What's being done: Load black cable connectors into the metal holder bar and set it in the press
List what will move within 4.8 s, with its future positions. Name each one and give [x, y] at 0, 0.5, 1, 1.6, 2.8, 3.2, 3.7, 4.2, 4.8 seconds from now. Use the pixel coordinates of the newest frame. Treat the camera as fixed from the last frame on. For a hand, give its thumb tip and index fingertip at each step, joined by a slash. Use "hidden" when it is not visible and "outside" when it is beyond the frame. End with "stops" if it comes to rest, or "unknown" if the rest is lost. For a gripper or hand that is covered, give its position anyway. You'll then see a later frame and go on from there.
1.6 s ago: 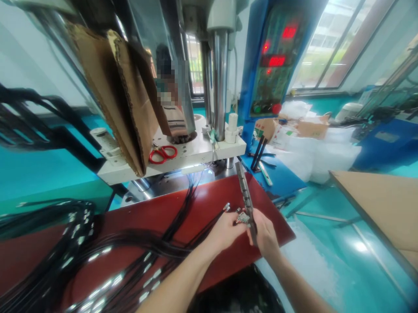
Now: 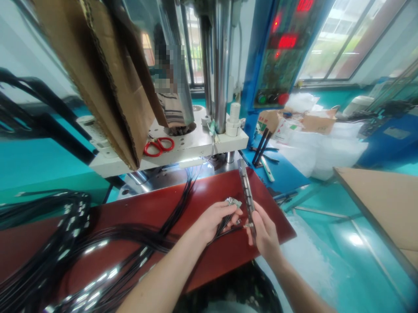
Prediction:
left hand: [238, 206]/[239, 213] [245, 220]/[244, 225] [238, 208]/[235, 217] [239, 211]/[237, 214] [241, 209]/[238, 217] [241, 209]/[236, 216] [230, 195]/[235, 201] [233, 197]/[233, 205] [235, 200]/[228, 206]

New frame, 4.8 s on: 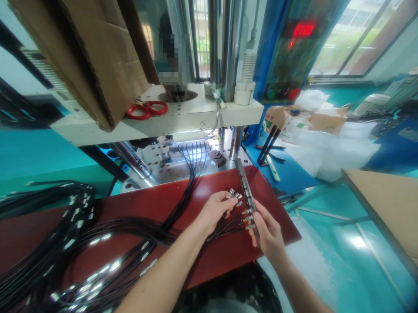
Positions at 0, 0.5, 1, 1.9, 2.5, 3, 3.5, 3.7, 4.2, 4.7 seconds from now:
slotted metal holder bar: [248, 196] [242, 195] [243, 198] [237, 200] [231, 205] [225, 205] [226, 208] [226, 208] [222, 213] [217, 220]
bunch of black cables with connectors: [150, 230] [151, 229] [149, 229] [145, 228] [145, 230] stops
left hand: [239, 199]/[232, 205] [241, 205]/[236, 208] [230, 192]/[228, 194] [226, 193]/[222, 191] [229, 191]/[222, 201] [221, 188]/[217, 200] [223, 189]/[221, 201] [226, 191]/[217, 201] [223, 192]/[215, 201] [220, 191]/[216, 200]
right hand: [255, 213]/[252, 199] [251, 214]/[248, 199] [253, 214]/[248, 199] [249, 214]/[246, 200] [249, 218]/[243, 203] [249, 218]/[244, 203] [250, 218]/[244, 204] [249, 218]/[243, 204] [248, 217]/[242, 205] [243, 215]/[236, 202]

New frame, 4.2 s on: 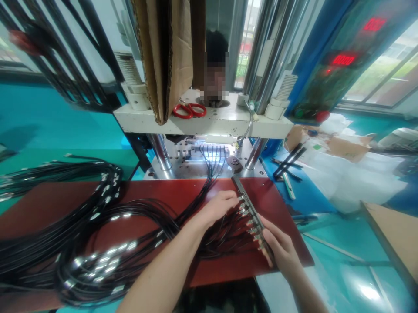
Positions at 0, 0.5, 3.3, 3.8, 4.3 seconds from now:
slotted metal holder bar: [253, 217] [249, 219] [242, 193] stops
bunch of black cables with connectors: [192, 208] [192, 208] [210, 182] [207, 179] [222, 179]
left hand: [242, 199]/[232, 206] [236, 197]/[232, 205] [219, 166]/[216, 167] [217, 161]/[217, 163] [227, 157]/[233, 160]

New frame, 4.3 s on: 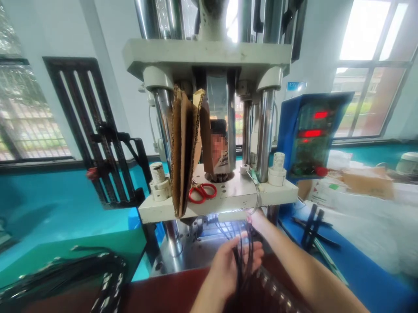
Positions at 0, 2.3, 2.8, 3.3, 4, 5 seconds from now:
bunch of black cables with connectors: [242, 270] [120, 269] [110, 282] [100, 295] hidden hidden
left hand: [242, 236]/[250, 237] outside unknown

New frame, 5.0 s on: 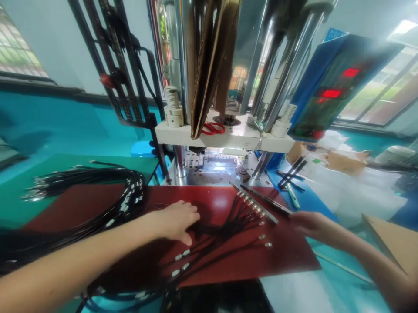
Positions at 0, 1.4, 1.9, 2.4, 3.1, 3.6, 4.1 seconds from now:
slotted metal holder bar: [268, 202] [253, 186] [253, 186] hidden hidden hidden hidden
bunch of black cables with connectors: [193, 229] [184, 193] [186, 195] [200, 197] stops
left hand: [189, 242]/[195, 223] [212, 177]/[210, 179] [217, 183]/[214, 182] [211, 167]/[220, 164] [215, 170]/[224, 164] [212, 166]/[221, 161] [214, 166]/[220, 160]

